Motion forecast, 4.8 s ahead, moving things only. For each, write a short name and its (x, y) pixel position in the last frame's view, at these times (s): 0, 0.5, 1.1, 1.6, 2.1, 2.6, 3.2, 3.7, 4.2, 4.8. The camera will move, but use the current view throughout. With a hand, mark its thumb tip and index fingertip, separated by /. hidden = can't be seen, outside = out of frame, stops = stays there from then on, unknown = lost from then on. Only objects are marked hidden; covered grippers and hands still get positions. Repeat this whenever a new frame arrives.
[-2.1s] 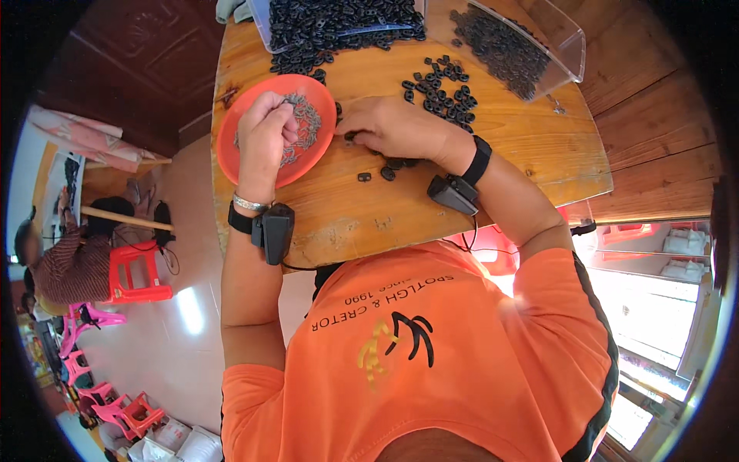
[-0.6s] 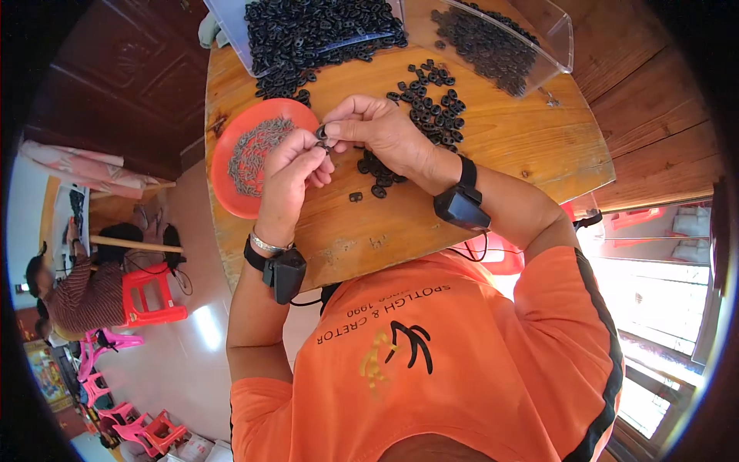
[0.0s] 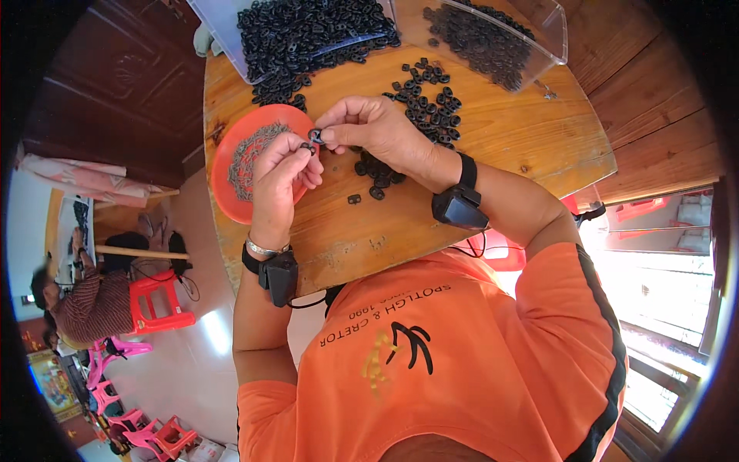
black oval cord-lock shell: (315, 136) (315, 138) (319, 134) (314, 141) (319, 145) (322, 151) hidden hidden hidden hidden
left hand: (303, 149)/(310, 156) (310, 153)/(312, 158) (311, 152)/(314, 157) (312, 150)/(314, 157) (312, 150)/(317, 159) (311, 147)/(323, 160) (303, 150)/(323, 159) (296, 146)/(318, 148) (279, 141)/(295, 143) (270, 139)/(287, 142)
right hand: (325, 134)/(318, 130) (326, 136)/(318, 131) (327, 134)/(321, 129) (323, 149)/(314, 137) (323, 159)/(317, 139) (329, 162)/(314, 144) (331, 174)/(318, 151) (393, 44)/(386, 27) (379, 120)/(371, 111) (366, 186)/(358, 175)

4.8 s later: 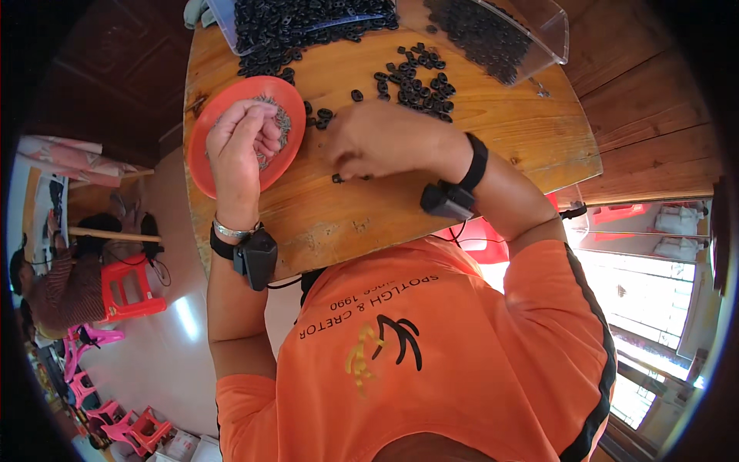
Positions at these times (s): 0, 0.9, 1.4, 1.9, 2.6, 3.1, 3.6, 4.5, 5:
small black cord-lock plunger: hidden hidden (247, 93) (225, 99) (213, 101) (222, 101) (239, 100) (249, 102) (251, 101)
left hand: (257, 108)/(274, 112) (245, 101)/(261, 105) (251, 98)/(263, 104) (227, 102)/(237, 104) (211, 105)/(221, 105) (221, 103)/(230, 107) (237, 104)/(246, 110) (249, 106)/(254, 115) (249, 108)/(254, 115)
right hand: (352, 165)/(344, 154) (336, 161)/(325, 160) (254, 89)/(254, 85) (256, 106)/(256, 97) (261, 112)/(257, 107) (259, 93)/(260, 95) (251, 82)/(254, 89) (250, 92)/(259, 96) (250, 87)/(259, 93)

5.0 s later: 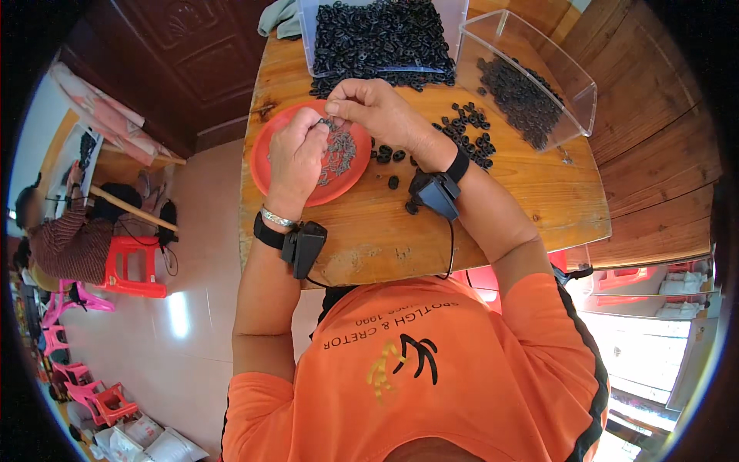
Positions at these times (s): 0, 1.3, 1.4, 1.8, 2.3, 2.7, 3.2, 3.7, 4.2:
small black cord-lock plunger: (323, 121) (317, 122) (315, 120) (316, 119) (318, 122) (339, 133) (334, 131) (339, 134) (341, 135)
black oval cord-lock shell: hidden hidden hidden hidden hidden (376, 112) (346, 129) (351, 124) (352, 121)
left hand: (321, 127)/(322, 135) (317, 126)/(322, 133) (315, 124)/(319, 130) (315, 123)/(318, 132) (316, 124)/(321, 134) (332, 134)/(341, 143) (326, 131)/(339, 136) (333, 136)/(341, 146) (338, 139)/(343, 149)
right hand: (327, 109)/(332, 116) (322, 116)/(326, 122) (327, 108)/(327, 113) (384, 157)/(377, 146) (391, 154)/(389, 150) (375, 111)/(367, 109) (356, 128)/(346, 117) (358, 126)/(355, 120) (358, 125)/(353, 119)

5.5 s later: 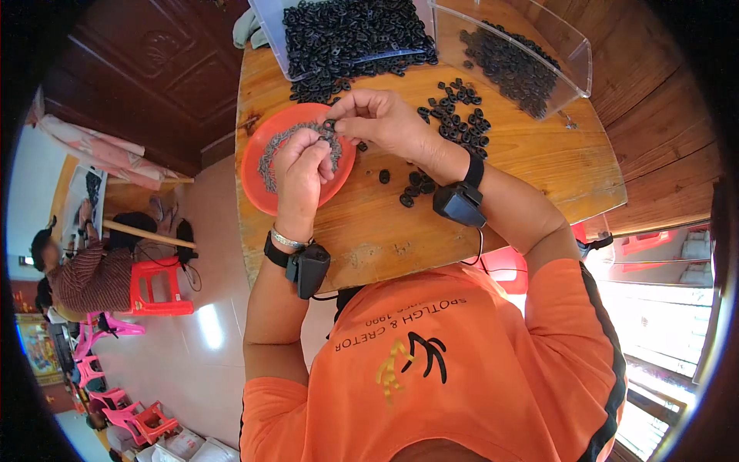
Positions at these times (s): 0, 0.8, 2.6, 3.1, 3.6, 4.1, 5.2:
black oval cord-lock shell: (329, 125) (326, 131) (326, 134) (324, 135) (326, 139) (334, 141) hidden
right hand: (336, 128)/(331, 122) (335, 139)/(324, 125) (336, 136)/(323, 131) (335, 142)/(322, 133) (335, 155)/(320, 135) (339, 153)/(324, 133) (343, 142)/(340, 132)

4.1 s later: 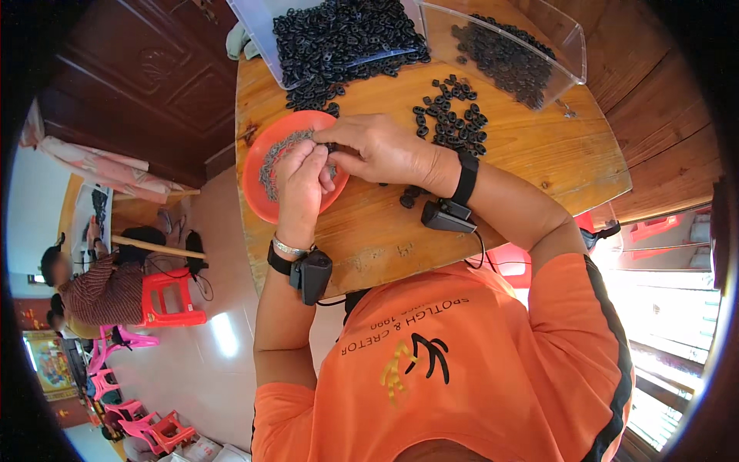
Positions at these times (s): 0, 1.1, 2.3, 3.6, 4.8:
small black cord-lock plunger: hidden hidden (360, 140) (274, 130) (264, 134)
right hand: (336, 159)/(319, 141) (339, 148)/(335, 139) (363, 147)/(358, 138) (279, 125)/(279, 127) (309, 148)/(309, 142)

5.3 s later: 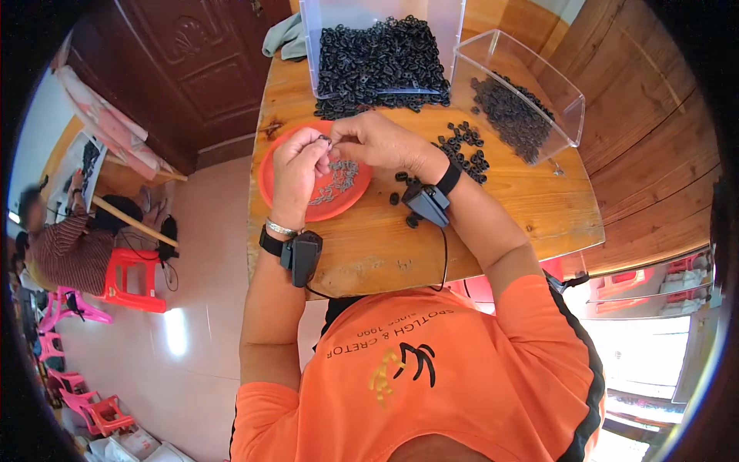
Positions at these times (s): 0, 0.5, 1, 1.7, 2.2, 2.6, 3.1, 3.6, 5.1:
small black cord-lock plunger: (324, 139) (329, 141) (327, 141) (323, 142) (317, 138) (315, 136) (318, 138) (349, 150) (347, 153)
black oval cord-lock shell: hidden hidden hidden hidden hidden hidden hidden (375, 140) (356, 144)
right hand: (337, 153)/(340, 150) (338, 130)/(342, 134) (336, 130)/(340, 134) (329, 137)/(334, 139) (344, 125)/(347, 127) (398, 169)/(395, 161) (409, 171)/(401, 164) (379, 144)/(373, 139) (364, 144)/(357, 140)

